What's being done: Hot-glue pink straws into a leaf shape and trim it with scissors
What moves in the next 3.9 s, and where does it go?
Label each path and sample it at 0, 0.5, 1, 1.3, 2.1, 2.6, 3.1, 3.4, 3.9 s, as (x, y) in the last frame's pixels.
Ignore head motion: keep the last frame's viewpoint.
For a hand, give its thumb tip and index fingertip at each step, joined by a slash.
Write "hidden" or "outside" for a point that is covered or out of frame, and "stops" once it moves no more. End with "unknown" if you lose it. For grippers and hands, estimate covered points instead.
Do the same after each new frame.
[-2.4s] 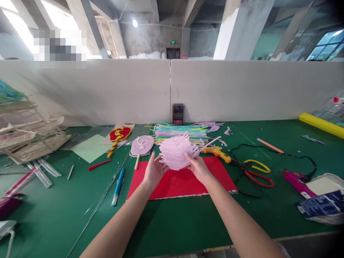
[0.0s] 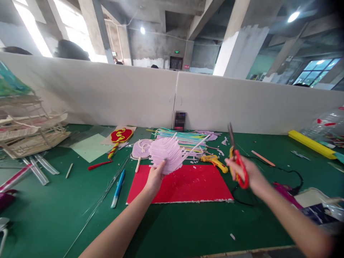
pink straw leaf: (167, 154) (163, 133) (165, 137) (170, 142) (173, 146) stops
red and yellow scissors: (236, 159) (194, 166) (190, 172) (191, 172) stops
left hand: (167, 159)/(166, 154) (165, 139)/(163, 136) (165, 140)/(163, 139) (171, 145)/(168, 142) (173, 148)/(169, 144) (174, 148)/(171, 144) stops
right hand: (225, 158)/(230, 163) (192, 162)/(187, 171) (187, 170)/(181, 177) (189, 167)/(184, 177) (190, 166)/(187, 178) stops

